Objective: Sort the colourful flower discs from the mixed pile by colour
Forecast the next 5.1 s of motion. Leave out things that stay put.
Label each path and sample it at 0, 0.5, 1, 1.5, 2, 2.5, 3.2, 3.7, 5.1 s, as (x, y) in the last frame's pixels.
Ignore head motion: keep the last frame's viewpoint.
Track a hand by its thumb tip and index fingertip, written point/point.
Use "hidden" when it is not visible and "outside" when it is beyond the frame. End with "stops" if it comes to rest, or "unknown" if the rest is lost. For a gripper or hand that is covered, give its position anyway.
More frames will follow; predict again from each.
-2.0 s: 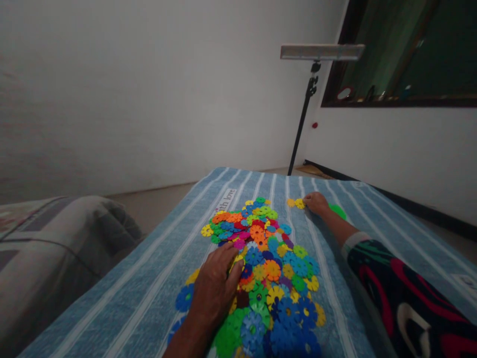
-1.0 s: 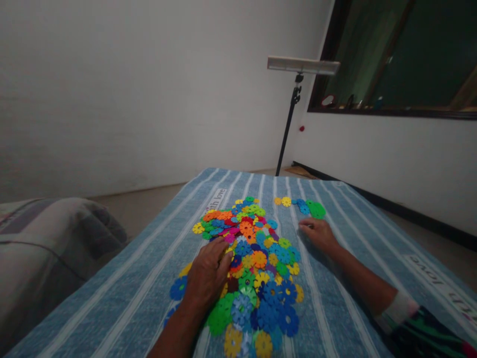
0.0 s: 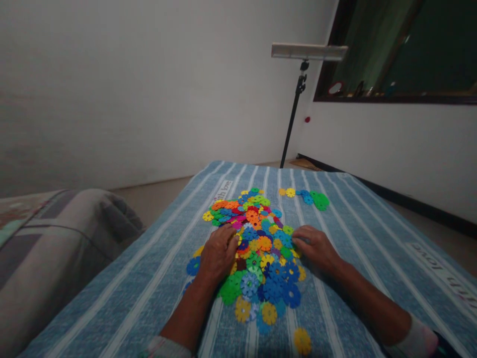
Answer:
yellow flower disc: (238, 239) (238, 239) (234, 240) (278, 203) (290, 193) stops
left hand: (236, 237)/(240, 233) (227, 235)/(234, 227) (226, 233)/(232, 226) (227, 233)/(232, 228) (228, 235)/(231, 229) (229, 236)/(231, 231) (230, 235)/(234, 229) (235, 238)/(239, 236) (219, 242)/(223, 228)
right hand: (295, 240)/(291, 245) (253, 247)/(254, 253) (234, 244)/(232, 238) (280, 201)/(279, 202) (292, 191)/(291, 192) (294, 189)/(291, 189) (296, 236)/(292, 241) (295, 269)/(290, 275) (299, 272)/(293, 274)

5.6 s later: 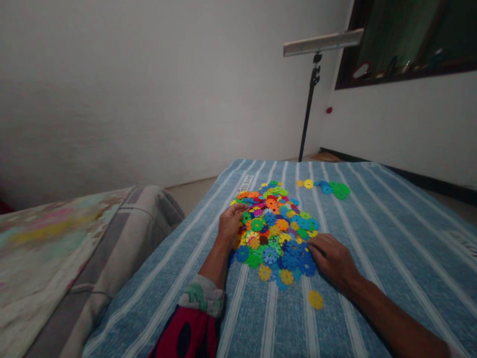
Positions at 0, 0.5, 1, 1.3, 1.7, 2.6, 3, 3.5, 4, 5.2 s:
yellow flower disc: hidden hidden hidden hidden hidden (248, 221) (273, 227) (297, 241) (296, 223) (306, 182)
left hand: (245, 214)/(246, 207) (248, 216)/(253, 208) (246, 213)/(246, 207) (247, 213)/(245, 206) (252, 215)/(250, 209) (252, 216)/(250, 206) (274, 225)/(275, 211) (300, 239)/(302, 225) (291, 229)/(293, 219) (267, 219)/(266, 211)
right hand: (311, 245)/(307, 247) (309, 244)/(305, 247) (309, 244)/(306, 249) (310, 245)/(305, 249) (310, 247)/(305, 248) (310, 247)/(305, 250) (301, 249)/(297, 253) (295, 246)/(295, 250) (301, 223)/(301, 223) (315, 182)/(311, 182)

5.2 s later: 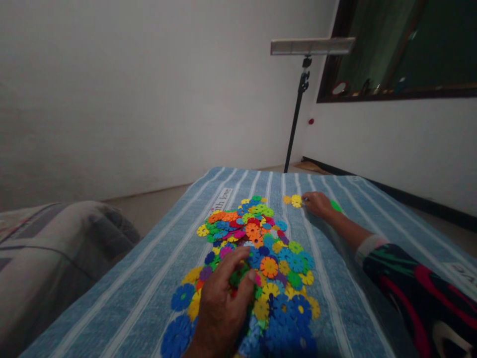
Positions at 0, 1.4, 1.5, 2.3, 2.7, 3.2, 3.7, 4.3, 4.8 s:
green flower disc: hidden hidden hidden hidden (240, 284) (252, 294) (287, 313) (338, 213) (336, 213)
right hand: (306, 201)/(301, 201) (318, 263)/(310, 265) (317, 264)/(310, 266) (316, 261)/(310, 265) (315, 260)/(310, 265) (309, 268)/(303, 267) (281, 306)/(271, 308) (343, 217)/(344, 223) (342, 217)/(336, 217)

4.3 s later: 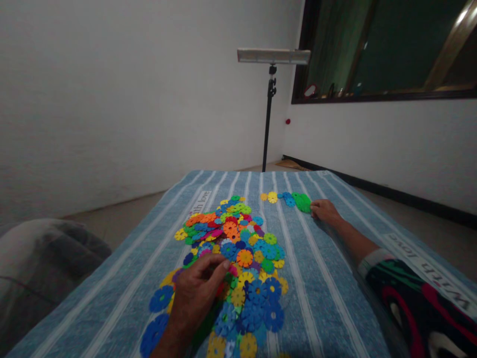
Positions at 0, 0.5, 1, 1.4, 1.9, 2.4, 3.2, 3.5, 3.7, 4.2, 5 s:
green flower disc: (219, 273) (219, 273) (219, 273) (219, 273) (218, 275) (237, 250) (304, 207) stops
left hand: (229, 264)/(229, 269) (220, 260)/(220, 262) (206, 257)/(207, 261) (205, 258)/(206, 263) (195, 256)/(199, 259) (196, 255)/(199, 258) (198, 255)/(199, 258) (198, 254)/(200, 257) (199, 255)/(201, 258) (200, 257)/(203, 262) (241, 272)/(245, 273)
right hand: (312, 209)/(312, 214) (311, 209)/(307, 210) (295, 225)/(289, 226) (263, 236)/(259, 240) (212, 285)/(219, 270) (240, 243)/(238, 248) (307, 205)/(304, 206) (306, 208)/(305, 205) (299, 213)/(305, 203) (302, 214)/(309, 205) (292, 279)/(292, 282)

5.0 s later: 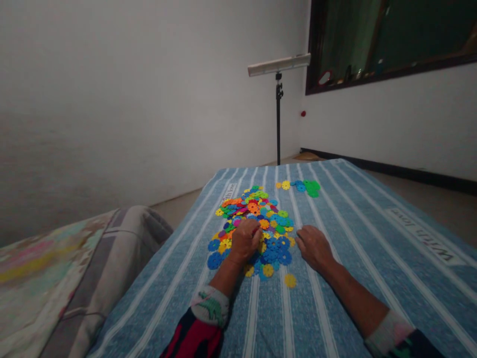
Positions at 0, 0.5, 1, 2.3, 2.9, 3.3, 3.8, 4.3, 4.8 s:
small green flower disc: hidden hidden hidden (323, 195) (317, 185) stops
left hand: (259, 229)/(262, 231) (283, 228)/(277, 228) (279, 228)/(275, 231) (292, 233)/(292, 239) unknown
right hand: (297, 238)/(298, 241) (300, 234)/(298, 239) (300, 233)/(298, 238) (327, 196)/(323, 197) (318, 185)/(316, 187) (321, 187)/(319, 187) (299, 205)/(294, 205) (287, 226)/(284, 226) (286, 227)/(283, 230)

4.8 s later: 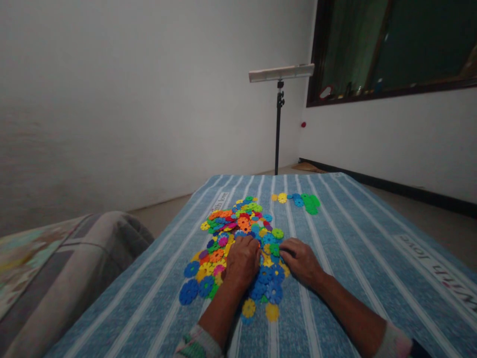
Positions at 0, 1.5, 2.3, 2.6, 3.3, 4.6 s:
small amber flower disc: hidden (283, 211) (274, 198) stops
orange flower disc: hidden hidden hidden hidden (266, 253) (276, 256)
left hand: (259, 249)/(260, 250) (271, 256)/(276, 247) (268, 262)/(273, 248) (268, 264)/(275, 250) (262, 252)/(267, 243) (275, 259)/(276, 253)
right hand: (282, 252)/(277, 255) (288, 211)/(284, 215) (279, 197)/(277, 199) (271, 200)/(270, 199) (265, 219)/(263, 223) (279, 252)/(276, 255)

